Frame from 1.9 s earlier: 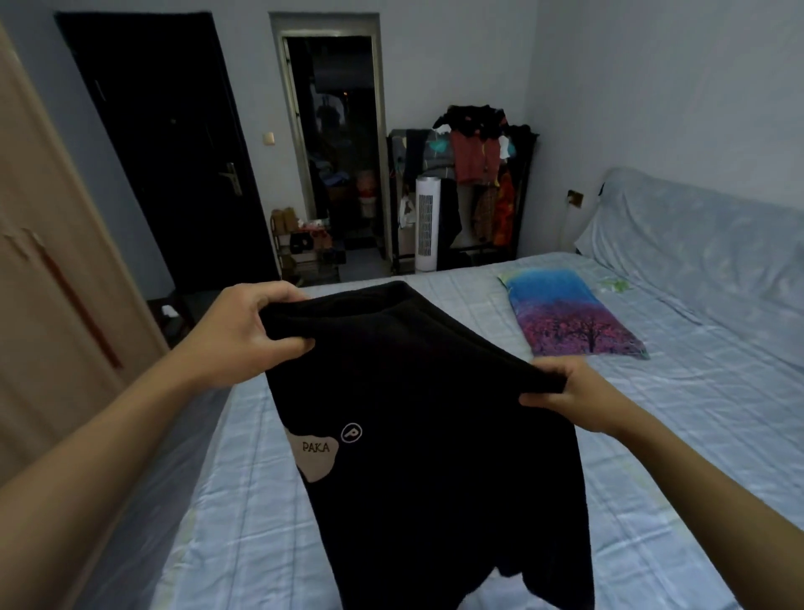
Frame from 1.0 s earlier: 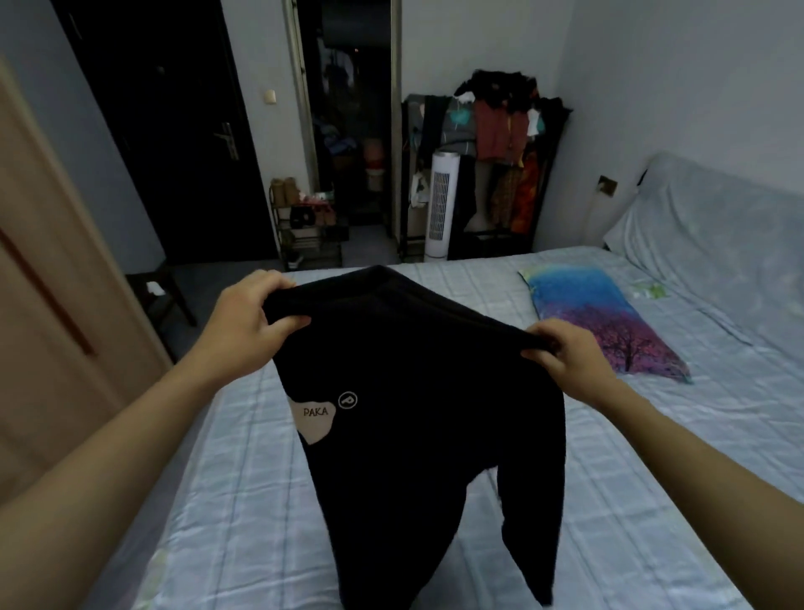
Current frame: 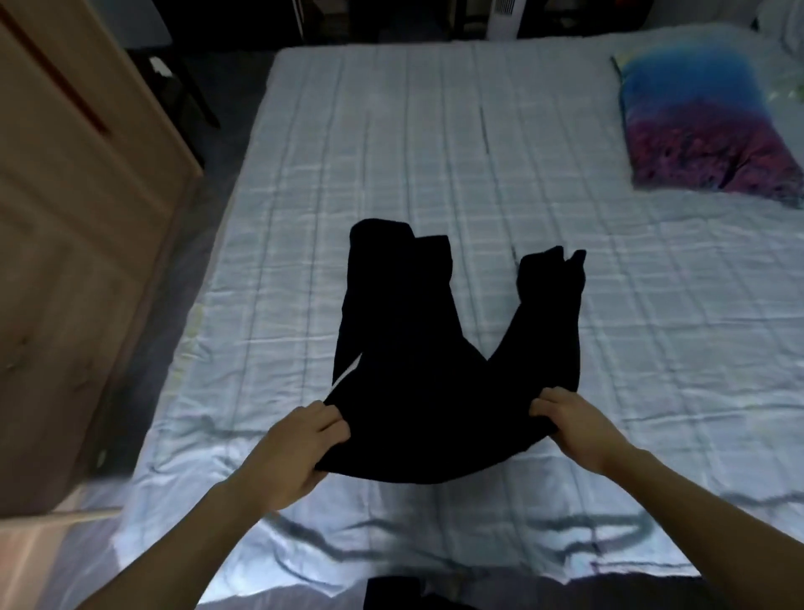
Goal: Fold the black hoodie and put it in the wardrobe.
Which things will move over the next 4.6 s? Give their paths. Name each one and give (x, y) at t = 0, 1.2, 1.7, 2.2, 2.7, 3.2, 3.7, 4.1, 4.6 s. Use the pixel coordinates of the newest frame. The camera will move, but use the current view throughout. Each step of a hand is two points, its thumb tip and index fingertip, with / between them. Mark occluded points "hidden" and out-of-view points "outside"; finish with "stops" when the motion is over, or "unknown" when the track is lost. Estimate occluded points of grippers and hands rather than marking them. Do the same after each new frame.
black hoodie: (433, 377) (416, 360) (406, 307) (403, 299) (398, 287) (394, 282) (387, 276) (391, 271) (399, 274)
left hand: (320, 478)/(345, 451) (369, 332)/(371, 322) (382, 248)/(386, 232) (391, 254)/(396, 248) (365, 245)/(378, 238) (349, 238)/(357, 240) (354, 232)/(360, 227) (366, 239)/(374, 229) (397, 254)/(395, 241)
right hand: (547, 431)/(535, 425) (445, 316)/(446, 305) (441, 267)/(431, 241) (433, 277)/(431, 258) (423, 259)/(420, 258) (391, 280)/(388, 255) (361, 245)/(360, 243) (392, 230)/(392, 249) (417, 242)/(414, 230)

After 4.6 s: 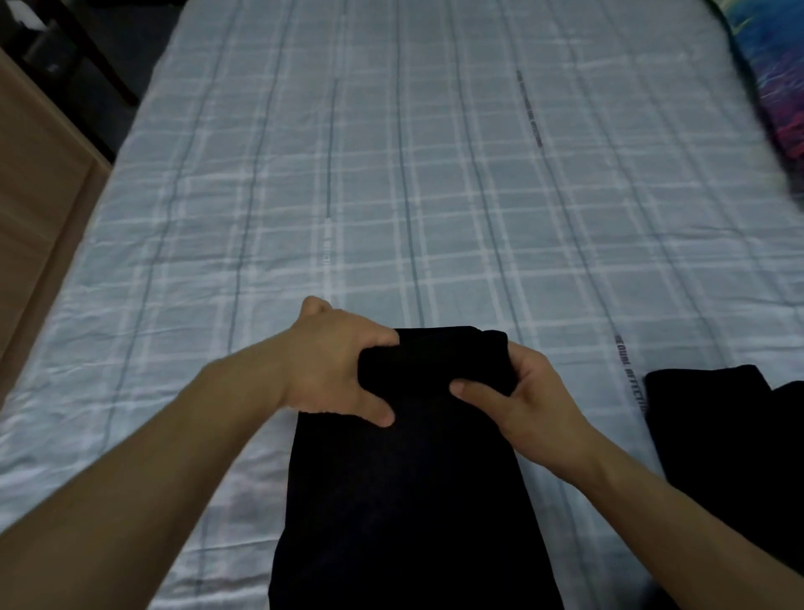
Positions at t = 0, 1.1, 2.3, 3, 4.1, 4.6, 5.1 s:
black hoodie: (415, 491) (412, 494) (431, 600) outside outside outside outside
left hand: (405, 423)/(398, 380) (360, 383)/(334, 352) (398, 471)/(383, 409) (736, 543)/(689, 456) outside outside outside
right hand: (451, 380)/(447, 359) (456, 365)/(457, 354) (406, 491)/(420, 425) (775, 514)/(785, 454) outside outside outside

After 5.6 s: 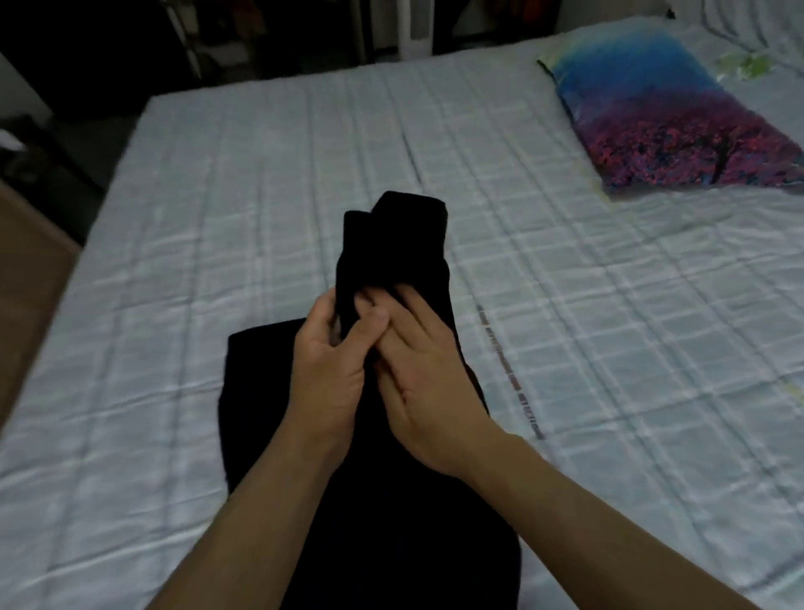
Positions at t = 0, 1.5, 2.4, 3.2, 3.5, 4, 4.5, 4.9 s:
black hoodie: (383, 465) outside outside outside (292, 537) (297, 431) (319, 416) (303, 414)
left hand: (385, 309)/(375, 280) outside outside outside (193, 521)/(183, 455) (228, 348)/(222, 326) (305, 394)/(304, 360) (283, 446)/(275, 402)
right hand: (381, 352)/(363, 294) outside outside outside (393, 481)/(392, 469) (320, 340)/(344, 303) (311, 379)/(326, 340) (340, 417)/(359, 377)

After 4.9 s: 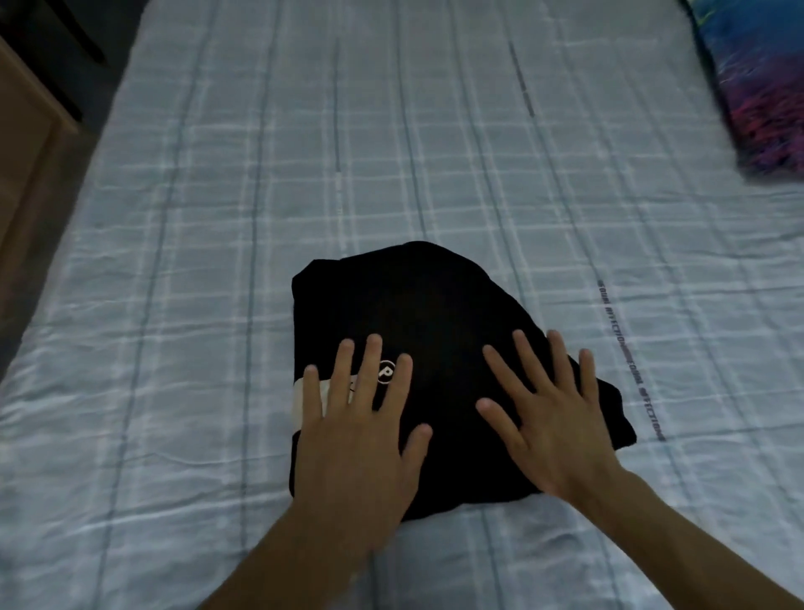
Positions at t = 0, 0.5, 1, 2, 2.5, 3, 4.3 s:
black hoodie: (433, 384) (435, 381) (439, 379) outside hidden hidden hidden
left hand: (420, 422)/(397, 363) (426, 419)/(407, 358) (422, 532)/(428, 411) outside/(560, 560) unknown
right hand: (485, 396)/(492, 348) (491, 393)/(498, 342) (469, 502)/(475, 401) outside/(751, 402) unknown

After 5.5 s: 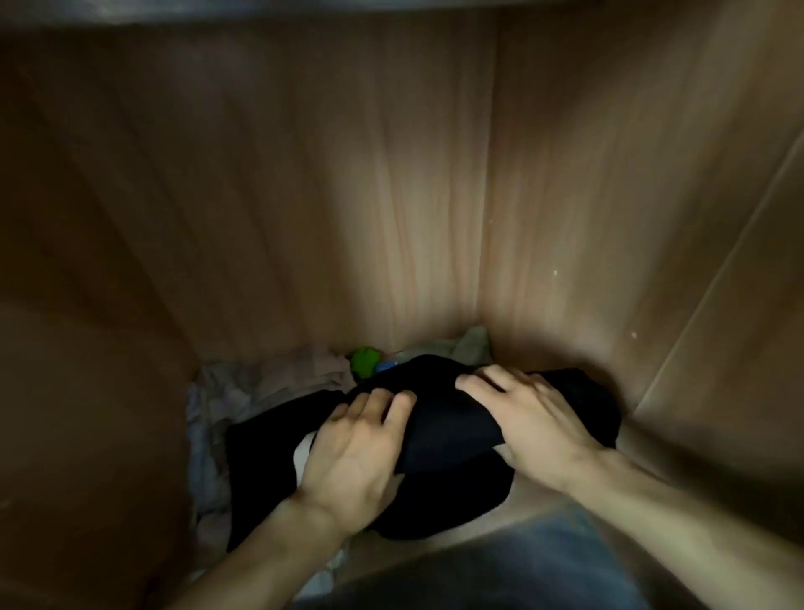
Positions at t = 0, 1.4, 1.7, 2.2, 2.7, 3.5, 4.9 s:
black hoodie: (446, 440) (444, 429) (445, 434) (445, 436) (439, 420) stops
left hand: (393, 482)/(406, 404) (425, 492)/(439, 452) (431, 509)/(437, 459) (445, 518)/(438, 474) (426, 441)/(412, 383) unknown
right hand: (501, 435)/(455, 376) (479, 480)/(470, 441) (489, 497)/(470, 450) (482, 495)/(472, 457) (469, 426)/(461, 375) unknown

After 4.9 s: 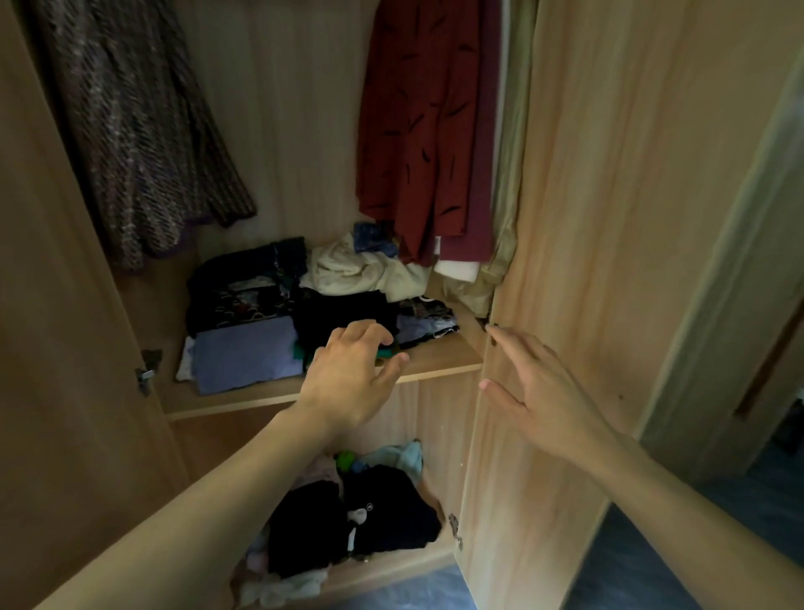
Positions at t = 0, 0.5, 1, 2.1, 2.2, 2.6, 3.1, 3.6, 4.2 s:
light wooden wardrobe door: (603, 277) (603, 277) (631, 237) (507, 227) (491, 223) (449, 209) (442, 203) (436, 205) (439, 212)
left hand: (403, 351)/(391, 337) (520, 337)/(505, 327) (574, 347)/(552, 335) (505, 340)/(487, 316) (469, 326)/(455, 304) (395, 309)/(381, 276) (353, 309)/(359, 267) (336, 300)/(339, 259) (320, 298)/(317, 259)
right hand: (483, 376)/(490, 316) (620, 336)/(630, 285) (660, 320)/(728, 270) (489, 328)/(506, 261) (458, 323)/(477, 254) (404, 311)/(408, 244) (381, 304)/(385, 244) (379, 301)/(370, 246) (368, 287)/(363, 248)

